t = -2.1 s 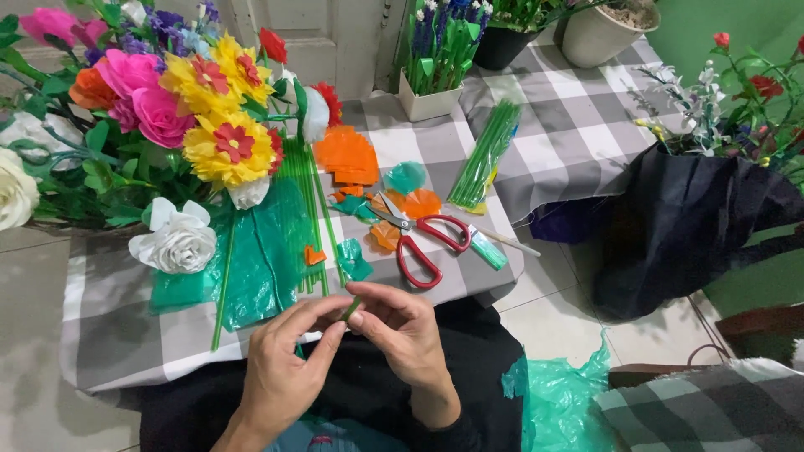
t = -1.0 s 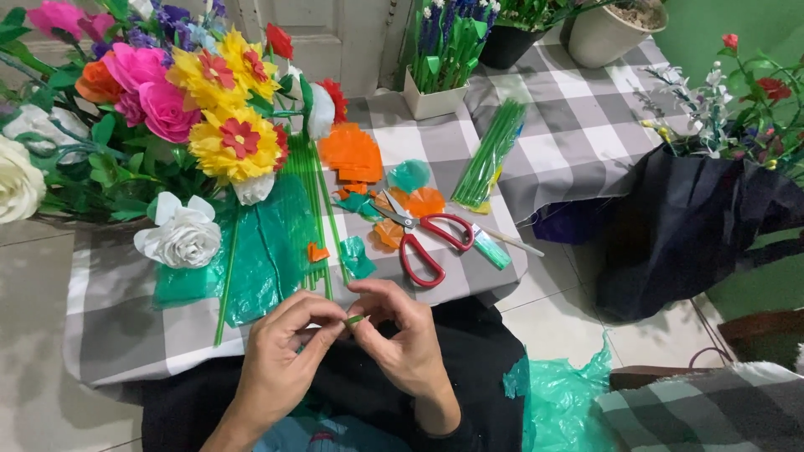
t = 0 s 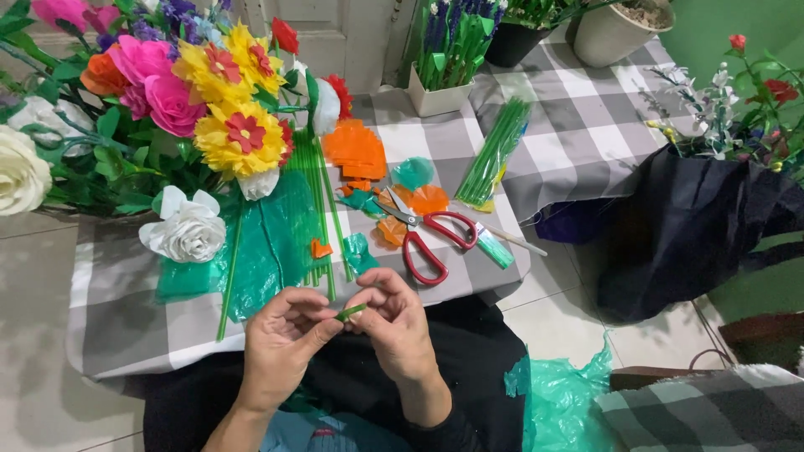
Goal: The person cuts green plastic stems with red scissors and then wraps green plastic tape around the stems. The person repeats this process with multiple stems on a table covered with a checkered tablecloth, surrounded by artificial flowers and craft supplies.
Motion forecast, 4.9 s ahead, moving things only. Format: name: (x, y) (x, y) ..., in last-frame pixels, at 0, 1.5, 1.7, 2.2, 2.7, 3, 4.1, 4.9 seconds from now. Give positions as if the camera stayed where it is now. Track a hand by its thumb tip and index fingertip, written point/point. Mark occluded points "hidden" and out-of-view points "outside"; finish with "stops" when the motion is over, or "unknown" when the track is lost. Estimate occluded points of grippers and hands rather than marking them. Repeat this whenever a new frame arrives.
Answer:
long green plastic stem: (345, 314) (352, 324) (312, 334) (337, 311) (314, 365) (348, 323) (306, 373) (237, 345)
left hand: (340, 324)/(327, 303) (341, 328)/(342, 319) (343, 330)/(337, 315) (338, 322)/(339, 298) (345, 334)/(353, 308) (342, 327)/(348, 313) (340, 337)/(342, 323) (339, 379)/(345, 349)
right hand: (356, 309)/(359, 283) (347, 325)/(347, 318) (352, 319)/(349, 324) (340, 311)/(340, 318) (347, 311)/(346, 319) (351, 311)/(347, 321) (345, 313)/(345, 326) (379, 358)/(369, 359)

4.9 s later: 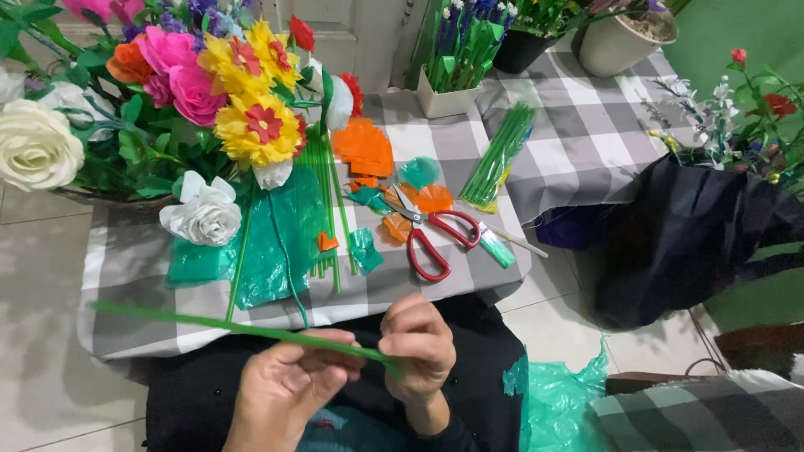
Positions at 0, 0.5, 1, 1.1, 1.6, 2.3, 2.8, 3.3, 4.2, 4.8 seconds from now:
long green plastic stem: (251, 330) (178, 312) (197, 233) (191, 209) (188, 181) (232, 177) (236, 198) (250, 201) (212, 177) (217, 173)
red-handled scissors: (426, 229) (426, 229) (426, 229) (428, 228) (427, 223) (440, 234) (419, 288) (427, 290) (385, 323) (387, 325)
left hand: (347, 369)/(352, 341) (339, 340)/(338, 334) (350, 308)/(350, 297) (344, 299)/(342, 293) (328, 266)/(333, 259) (340, 271)/(336, 258) (357, 275)/(358, 272) (347, 267)/(349, 265) (322, 262)/(325, 258) (324, 261)/(328, 260)
right hand: (390, 346)/(380, 347) (363, 355)/(356, 328) (407, 285)/(393, 269) (414, 246)/(420, 230) (418, 242)/(438, 212) (437, 248)/(457, 247) (378, 297)/(392, 292) (378, 304)/(395, 297) (371, 354)/(395, 332) (369, 352)/(400, 339)

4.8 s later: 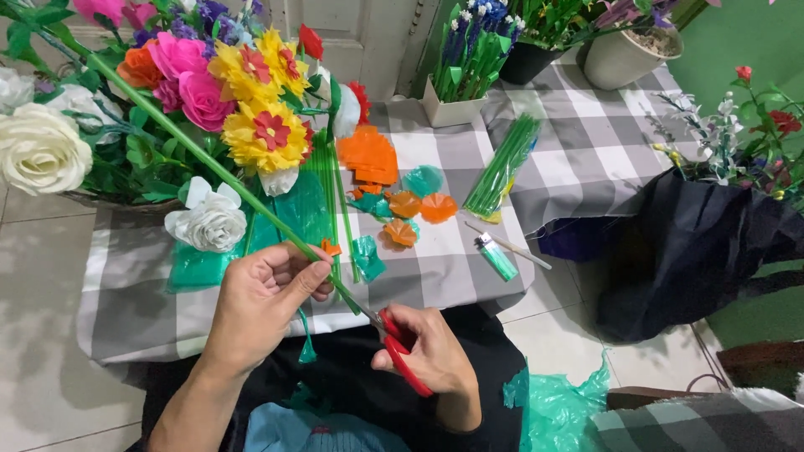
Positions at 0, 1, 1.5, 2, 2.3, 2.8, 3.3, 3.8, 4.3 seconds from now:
long green plastic stem: (224, 177) (197, 198) (213, 199) (263, 187) (272, 185) (291, 171) (302, 165) (295, 170) (282, 172)
left hand: (328, 267)/(331, 266) (318, 265)/(322, 263) (328, 266)/(332, 264) (348, 256)/(351, 263) (352, 263)/(354, 262) (354, 269)/(356, 254) (363, 302)/(355, 257) (360, 307)/(354, 260) (353, 317)/(347, 264)
right hand: (371, 360)/(402, 347) (378, 359)/(394, 351) (375, 357)/(408, 346) (386, 348)/(401, 348) (384, 342)/(398, 345) (382, 345)/(400, 344) (378, 350)/(404, 347) (375, 358)/(394, 348) (368, 363)/(407, 341)

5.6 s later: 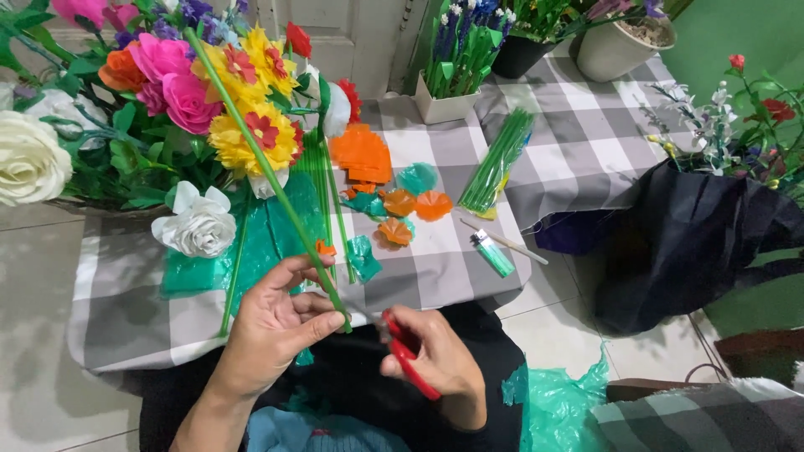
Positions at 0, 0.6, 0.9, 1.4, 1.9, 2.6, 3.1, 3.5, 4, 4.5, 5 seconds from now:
long green plastic stem: (273, 180) (283, 187) (278, 184) (285, 182) (301, 238) (258, 221) (276, 212) (274, 218) (335, 252) (340, 355) (350, 412)
red-handled scissors: (396, 339) (421, 240) (418, 236) (422, 243) stops
left hand: (342, 320)/(331, 262) (340, 319)/(333, 263) (342, 318)/(336, 266) (344, 323)/(334, 281) (334, 343)/(328, 291) (321, 328)/(322, 307) (334, 320)/(334, 302) (337, 317)/(333, 297) (385, 334)/(381, 313) (437, 398)/(445, 386) (394, 356)/(399, 353)
right hand: (384, 365)/(393, 348) (414, 250)/(432, 242) (429, 231)/(441, 227) (332, 314)/(335, 300) (335, 328)/(328, 308) (331, 348)/(335, 319) (349, 340)/(346, 310) (346, 334)/(344, 329) (409, 347)/(410, 345) (470, 401)/(477, 416) (408, 327)/(412, 312)

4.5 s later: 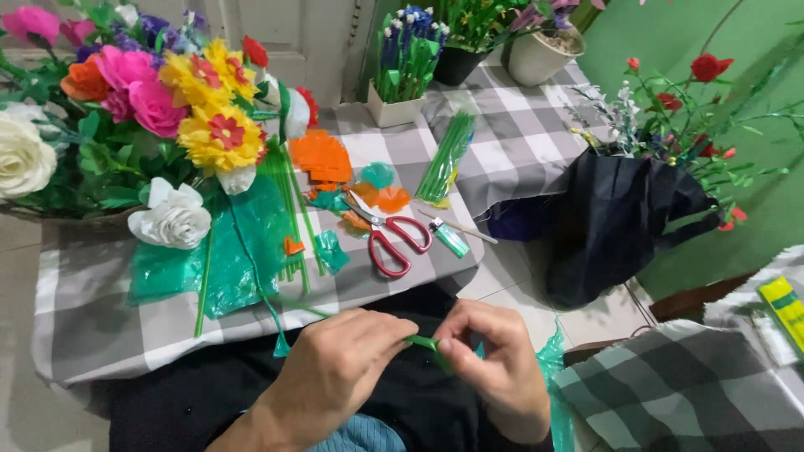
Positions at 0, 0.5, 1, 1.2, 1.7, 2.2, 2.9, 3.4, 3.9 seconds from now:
long green plastic stem: (320, 314) (333, 370) (325, 357) (321, 358) (327, 365) (322, 371) (350, 292) (329, 365) (330, 351)
left hand: (408, 340)/(414, 329) (368, 318)/(373, 318) (345, 302)/(353, 301) (342, 307)/(350, 311) (348, 309)/(355, 318) (348, 315)/(352, 322) (344, 307)/(344, 307) (348, 306)/(344, 322) (327, 307)/(329, 300)
right hand: (436, 337)/(444, 352) (379, 288)/(381, 277) (354, 277)/(365, 285) (348, 294)/(366, 291) (350, 293)/(363, 295) (352, 302)/(364, 302) (355, 292)/(361, 302) (358, 289)/(359, 295) (343, 293)/(345, 298)

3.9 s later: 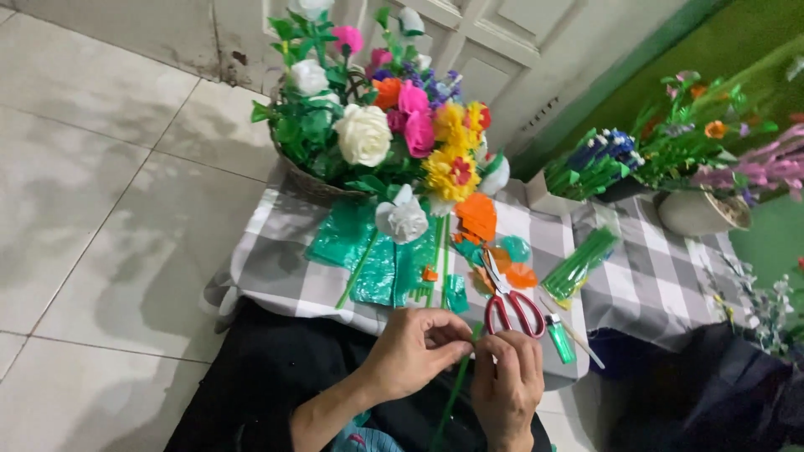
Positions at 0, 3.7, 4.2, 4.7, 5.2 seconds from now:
long green plastic stem: (456, 387) (497, 367) (497, 364) (495, 373) (490, 334)
left hand: (474, 348)/(477, 342) (490, 337)/(490, 337) (497, 358)/(498, 356) (497, 363)/(502, 361) (493, 344)/(501, 325)

